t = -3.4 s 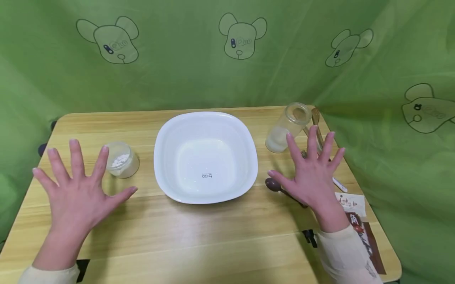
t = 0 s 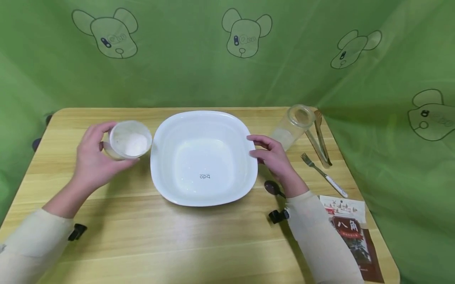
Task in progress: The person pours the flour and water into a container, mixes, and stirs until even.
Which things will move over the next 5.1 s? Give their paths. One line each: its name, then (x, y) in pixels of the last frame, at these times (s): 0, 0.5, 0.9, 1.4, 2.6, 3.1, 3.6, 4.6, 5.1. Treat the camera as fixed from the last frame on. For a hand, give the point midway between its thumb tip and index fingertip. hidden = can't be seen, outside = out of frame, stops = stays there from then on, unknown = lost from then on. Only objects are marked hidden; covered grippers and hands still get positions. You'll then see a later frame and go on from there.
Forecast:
small clear jar of flour: (128, 140) (154, 139) (165, 142) (172, 143) (185, 145) (187, 144) (187, 150) (189, 145) (188, 145)
left hand: (141, 143) (166, 141) (177, 141) (188, 143) (196, 143) (196, 146) (197, 149) (202, 147) (201, 146)

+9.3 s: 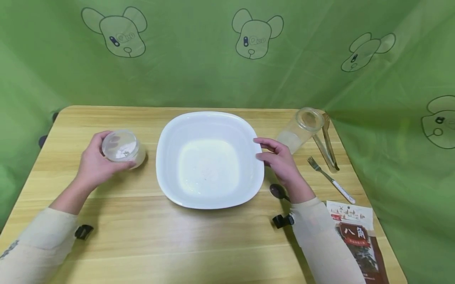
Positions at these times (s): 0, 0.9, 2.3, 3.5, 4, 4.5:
left hand: (137, 148) (130, 152) (176, 162) stops
right hand: (266, 147) (266, 148) (268, 148) (311, 134) (305, 132) (307, 131)

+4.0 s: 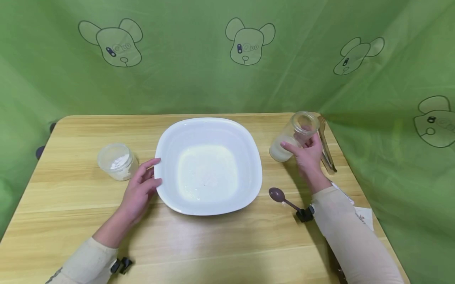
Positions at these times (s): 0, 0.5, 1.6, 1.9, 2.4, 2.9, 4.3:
tall glass water jar: (294, 136) (296, 136) (279, 137) (276, 137) (270, 142) stops
right hand: (301, 135) (303, 133) (290, 140) (288, 140) stops

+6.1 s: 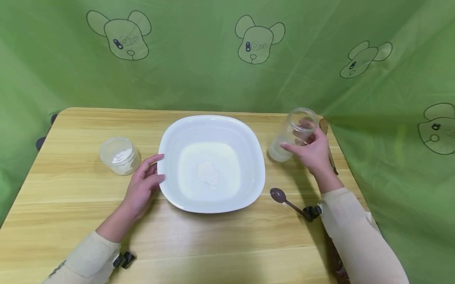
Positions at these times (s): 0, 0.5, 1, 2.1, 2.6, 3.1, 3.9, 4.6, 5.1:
brown spoon: (287, 202) (287, 202) (287, 202) (287, 202) (287, 202) (288, 202) (288, 202) (296, 188) (297, 164)
right hand: (300, 133) (303, 134) (302, 136) (307, 178) (305, 198) (307, 205) (306, 205) (312, 193) (313, 169)

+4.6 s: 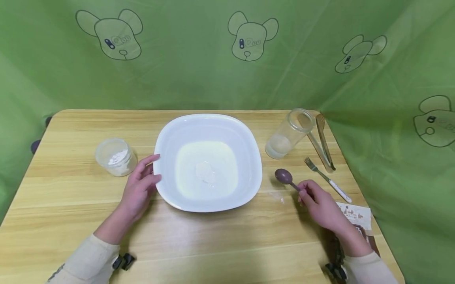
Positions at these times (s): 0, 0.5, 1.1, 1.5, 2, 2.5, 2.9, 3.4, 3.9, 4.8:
brown spoon: (293, 185) (293, 161) (249, 159) (231, 171) (227, 175) (217, 165) (223, 157) (219, 166) (212, 163) (220, 166)
right hand: (309, 189) (310, 165) (275, 159) (250, 166) (247, 168) (240, 164) (243, 155) (241, 160) (234, 160) (241, 162)

